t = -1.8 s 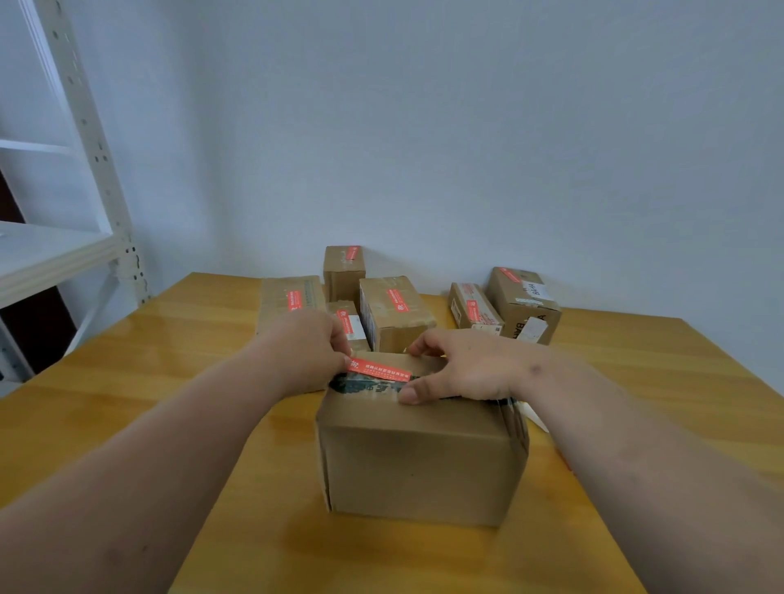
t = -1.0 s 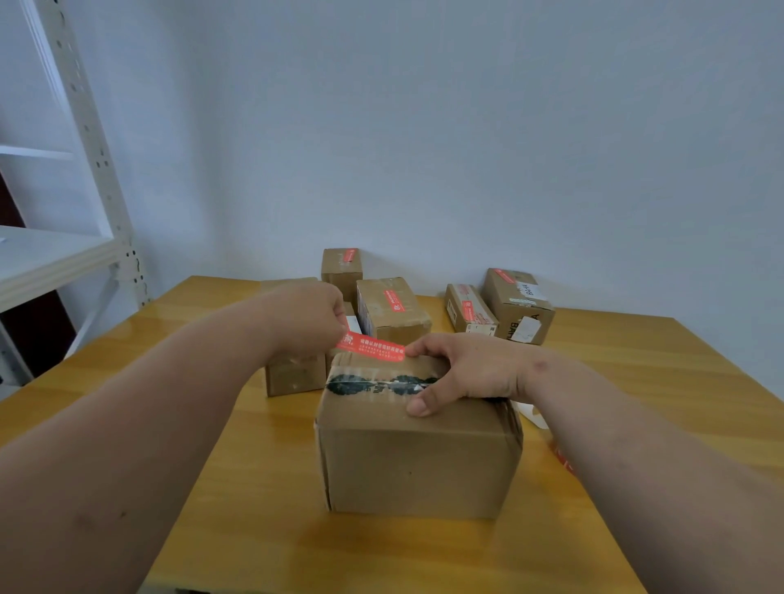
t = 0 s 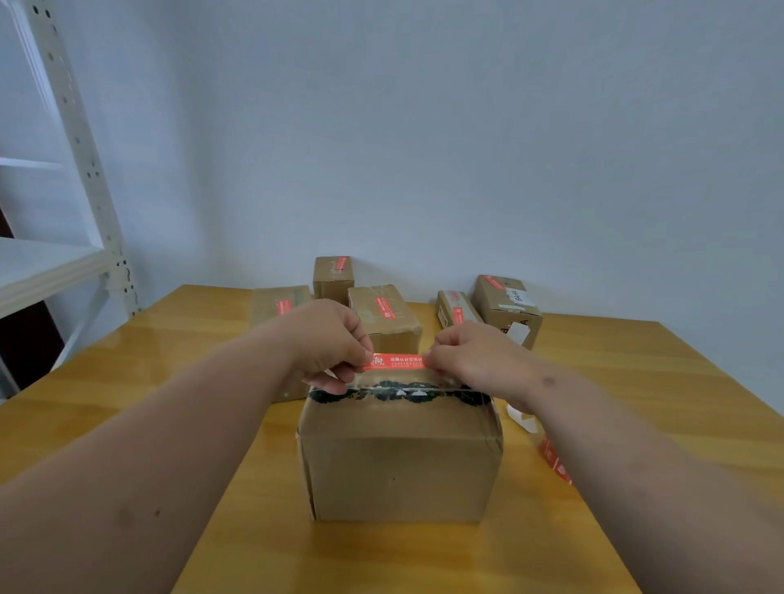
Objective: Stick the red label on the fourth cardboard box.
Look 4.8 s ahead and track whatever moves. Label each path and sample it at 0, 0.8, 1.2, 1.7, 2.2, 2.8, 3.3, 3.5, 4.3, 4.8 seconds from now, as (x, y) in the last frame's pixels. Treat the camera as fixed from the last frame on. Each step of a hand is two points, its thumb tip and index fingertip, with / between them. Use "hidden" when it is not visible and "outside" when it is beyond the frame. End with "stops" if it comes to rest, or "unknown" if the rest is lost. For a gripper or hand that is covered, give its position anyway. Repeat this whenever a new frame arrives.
red label sticker: (394, 361) (396, 383) (396, 386) (401, 392) (399, 391) (396, 391) (402, 392) stops
left hand: (362, 361)/(367, 361) (367, 363)/(369, 371) (367, 369)/(371, 375) (373, 380)/(378, 366) (404, 377)/(372, 357) (386, 394)/(375, 353) (370, 377)/(369, 350) (385, 378)/(370, 350) (381, 383)/(371, 348) (397, 373)/(367, 346)
right hand: (422, 354)/(440, 370) (420, 368)/(431, 391) (417, 373)/(434, 392) (423, 385)/(432, 367) (387, 379)/(417, 364) (402, 393)/(417, 363) (436, 383)/(418, 366) (411, 392)/(417, 366) (425, 385)/(417, 366) (403, 394)/(417, 366)

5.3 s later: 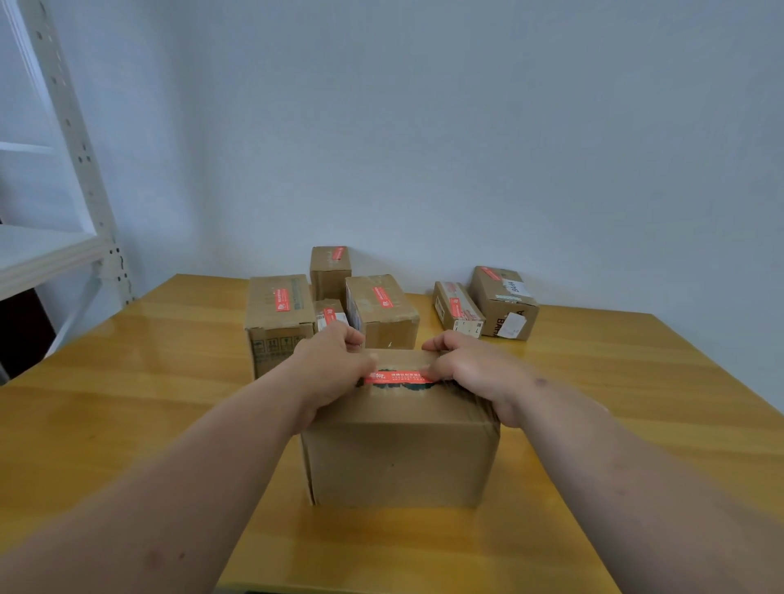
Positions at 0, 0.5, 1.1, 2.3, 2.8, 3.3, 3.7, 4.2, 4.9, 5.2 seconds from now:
large cardboard box with dark tape and white shipping label: (399, 429) (399, 428) (398, 428) (400, 400) (399, 395) stops
red label sticker: hidden hidden hidden (352, 378) (352, 378) (380, 340) hidden hidden hidden (361, 341)
left hand: (376, 362)/(369, 337) (374, 380)/(373, 337) (360, 371)/(366, 342) (341, 310)/(341, 353) (375, 354)/(366, 319) (376, 331)/(383, 332) (391, 335)/(382, 336) (383, 324)/(373, 335) (368, 320)/(360, 332) (359, 318)/(351, 329)
right hand: (418, 372)/(415, 350) (421, 382)/(414, 351) (429, 442)/(406, 341) (420, 340)/(436, 347) (438, 324)/(445, 335) (401, 332)/(402, 322) stops

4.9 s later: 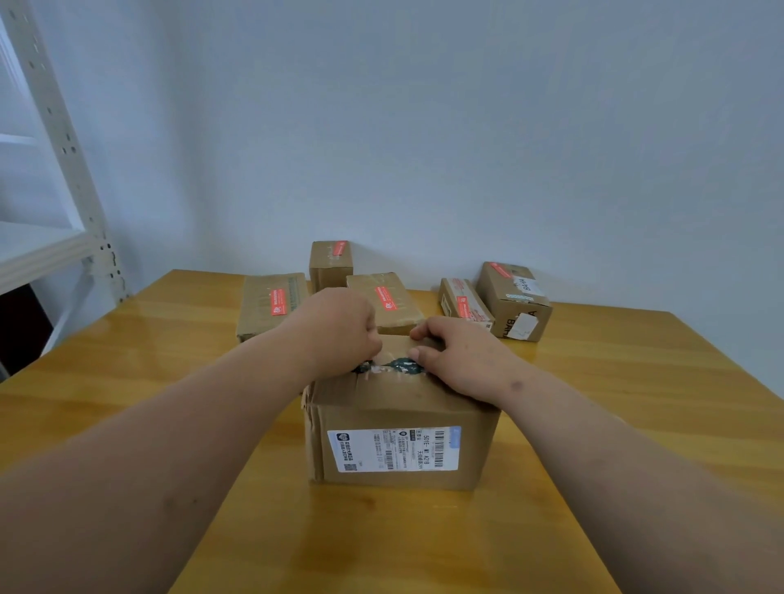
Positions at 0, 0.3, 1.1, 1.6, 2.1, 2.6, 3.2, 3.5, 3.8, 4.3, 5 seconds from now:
red label sticker: hidden (361, 356) (345, 348) (342, 348) (346, 350) (344, 351) (345, 353) (343, 355) (345, 352) (346, 349) (333, 342)
left hand: (370, 331)/(360, 344) (360, 329)/(350, 342) (338, 319)/(336, 332) (332, 321)/(330, 337) (347, 317)/(354, 323) (343, 367)/(350, 317) (353, 392)/(353, 324) (350, 392)/(351, 323) (351, 389)/(350, 321) (351, 393)/(350, 325) (347, 394)/(352, 328)
right hand: (408, 345)/(408, 335) (409, 344)/(407, 332) (410, 344)/(409, 333) (409, 344)/(408, 334) (358, 294)/(387, 340) (352, 334)/(372, 344) (359, 317)/(375, 333) (373, 323)/(384, 331) (372, 328)/(380, 341) (371, 326)/(385, 345) (359, 307)/(376, 318)

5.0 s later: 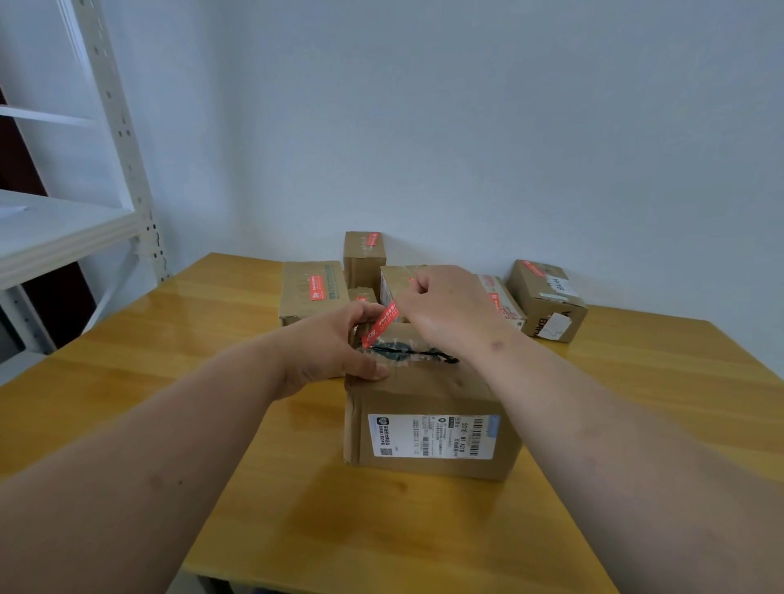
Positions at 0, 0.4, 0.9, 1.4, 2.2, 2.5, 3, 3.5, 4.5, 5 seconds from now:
red label sticker: (381, 325) (382, 321) (380, 320) (392, 284) (442, 317) (437, 320) (437, 338) (433, 349) stops
left hand: (389, 378)/(393, 315) (389, 378)/(395, 315) (389, 378)/(395, 319) (388, 374)/(391, 317) (439, 301)/(406, 335) (411, 319)/(402, 335) (410, 328)/(396, 334) (408, 331)/(391, 342) (415, 336)/(395, 340) (410, 340)/(408, 328)
right hand: (404, 293)/(423, 304) (403, 297)/(421, 316) (398, 295)/(410, 312) (416, 268)/(426, 283) (451, 294)/(467, 325) (462, 297)/(474, 330) (462, 321)/(483, 353) (464, 332)/(477, 353) stops

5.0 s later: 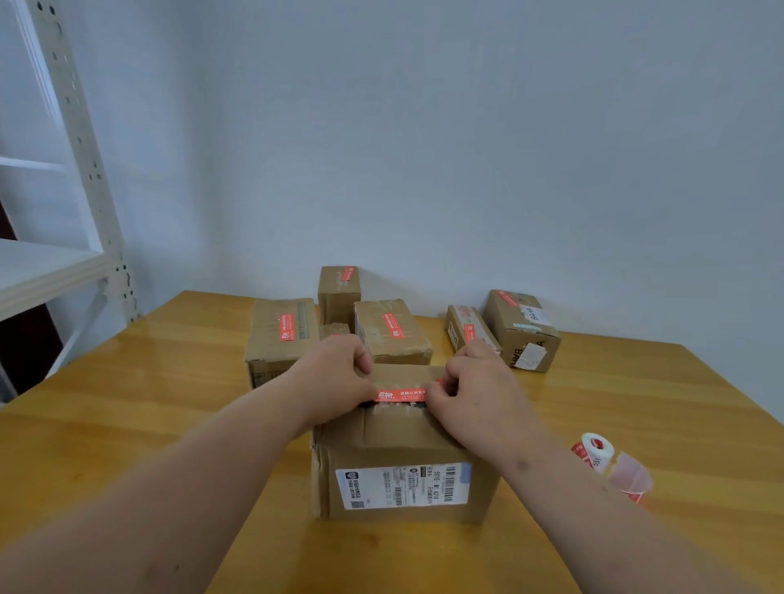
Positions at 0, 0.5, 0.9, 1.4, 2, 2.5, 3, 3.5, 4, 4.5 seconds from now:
red label sticker: (402, 394) (403, 396) (416, 395) (421, 396) (417, 393) (415, 394) (412, 392) (401, 392) (410, 393) (407, 398)
left hand: (378, 383)/(375, 370) (385, 386)/(380, 368) (415, 381)/(408, 376) (407, 386)/(409, 388) (401, 389)/(403, 387) (400, 388)/(404, 386) (402, 386)/(404, 383) (404, 388)/(405, 386) (403, 388)/(413, 389) (387, 395)/(400, 367)
right hand: (425, 375)/(440, 394) (424, 374)/(442, 394) (428, 376)/(443, 394) (459, 385)/(460, 364) (437, 400)/(441, 393) (431, 389)/(432, 393) (440, 372)/(433, 385) (426, 357)/(433, 368) (401, 352)/(435, 355) (414, 375)/(450, 352)

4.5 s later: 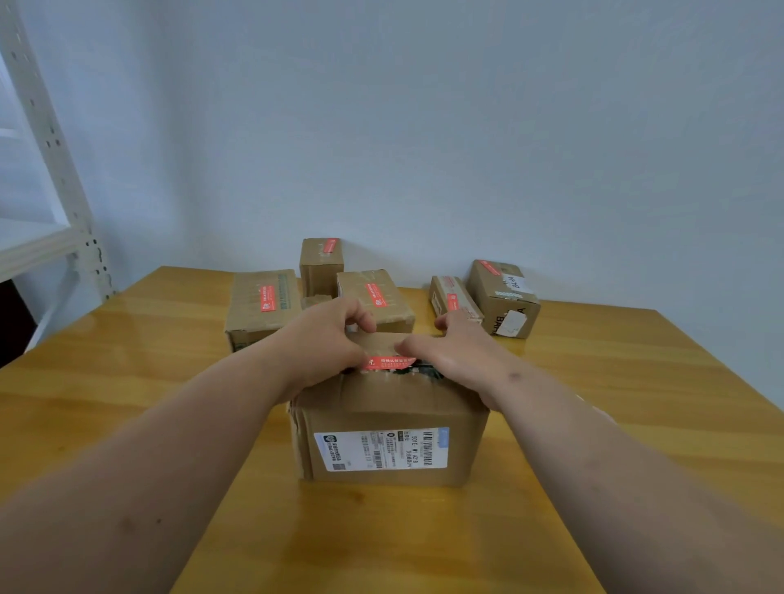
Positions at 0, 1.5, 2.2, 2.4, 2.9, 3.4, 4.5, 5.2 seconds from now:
large cardboard box with dark tape and white shipping label: (388, 412) (386, 410) (385, 411) (385, 411) (386, 410) (382, 420) (459, 251) (429, 285)
left hand: (368, 360)/(380, 332) (380, 360)/(378, 316) (345, 354)/(373, 323) (353, 357)/(373, 322) (359, 364)/(375, 322) (351, 367)/(378, 327) (348, 256)/(336, 229) (380, 278)/(376, 262)
right hand: (394, 340)/(431, 319) (379, 362)/(413, 332) (404, 351)/(407, 334) (407, 346)/(409, 334) (407, 366)/(404, 335) (432, 439)/(416, 332) (465, 242)/(526, 214) (418, 262)/(463, 261)

